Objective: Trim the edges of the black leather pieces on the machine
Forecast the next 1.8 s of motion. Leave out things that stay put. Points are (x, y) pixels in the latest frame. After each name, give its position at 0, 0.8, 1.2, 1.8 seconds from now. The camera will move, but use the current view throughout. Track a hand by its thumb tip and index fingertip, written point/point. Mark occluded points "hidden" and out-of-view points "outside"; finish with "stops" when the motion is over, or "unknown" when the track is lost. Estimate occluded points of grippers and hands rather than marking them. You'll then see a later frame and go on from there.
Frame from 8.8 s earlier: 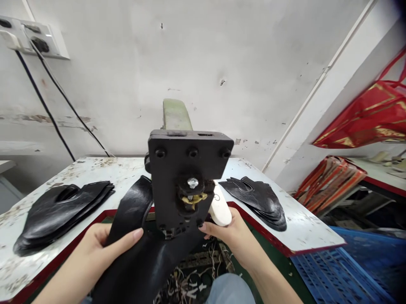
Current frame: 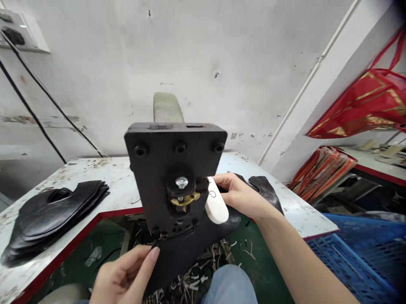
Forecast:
black leather shoe upper: (193, 245) (170, 255) (170, 261) (141, 263)
right hand: (202, 200)/(201, 199) (187, 241)/(191, 230) (188, 217)/(193, 209) (196, 221)/(198, 221)

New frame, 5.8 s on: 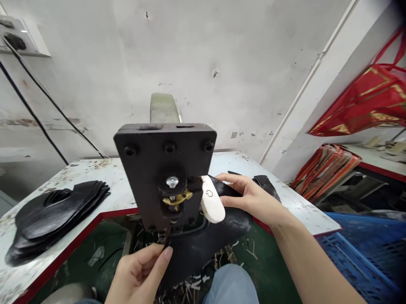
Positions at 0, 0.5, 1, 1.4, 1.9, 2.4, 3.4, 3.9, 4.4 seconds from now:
black leather shoe upper: (209, 241) (182, 250) (163, 253) (166, 262) (166, 264) (139, 265) (115, 298) (163, 264) (138, 263)
right hand: (213, 198)/(207, 187) (193, 212)/(195, 200) (186, 241)/(200, 227) (185, 229)/(189, 211) (188, 204)/(198, 198) (192, 231)/(195, 225) (177, 259)/(179, 267) (203, 196)/(196, 192) (198, 220)/(197, 223)

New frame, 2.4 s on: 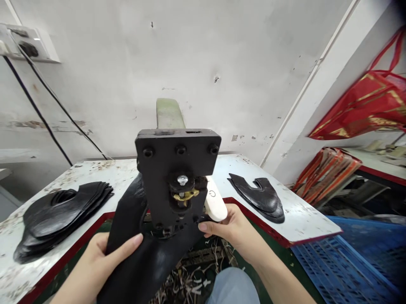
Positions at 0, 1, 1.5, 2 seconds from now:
black leather shoe upper: (146, 262) (124, 292) (169, 260) (145, 259)
right hand: (196, 229)/(199, 224) (181, 256)/(184, 265) (206, 197)/(199, 193) (201, 220)/(200, 223)

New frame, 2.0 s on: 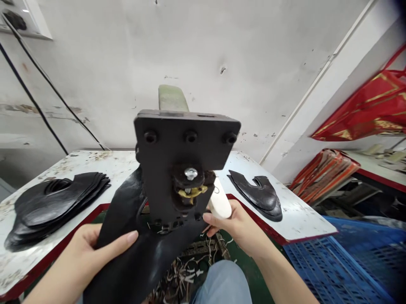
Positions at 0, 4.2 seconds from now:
black leather shoe upper: (141, 255) (43, 201)
black leather shoe upper: (261, 195) (171, 251)
left hand: (141, 232)/(133, 250) (157, 226)/(153, 216)
right hand: (202, 216)/(201, 219) (187, 240)/(191, 222)

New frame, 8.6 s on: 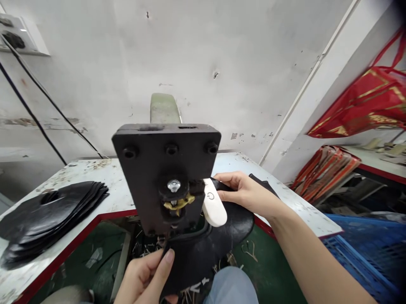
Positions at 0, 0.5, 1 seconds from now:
black leather shoe upper: (213, 243) (183, 253) (160, 256)
right hand: (210, 196)/(203, 192) (188, 205)/(205, 201) (190, 232)/(201, 225)

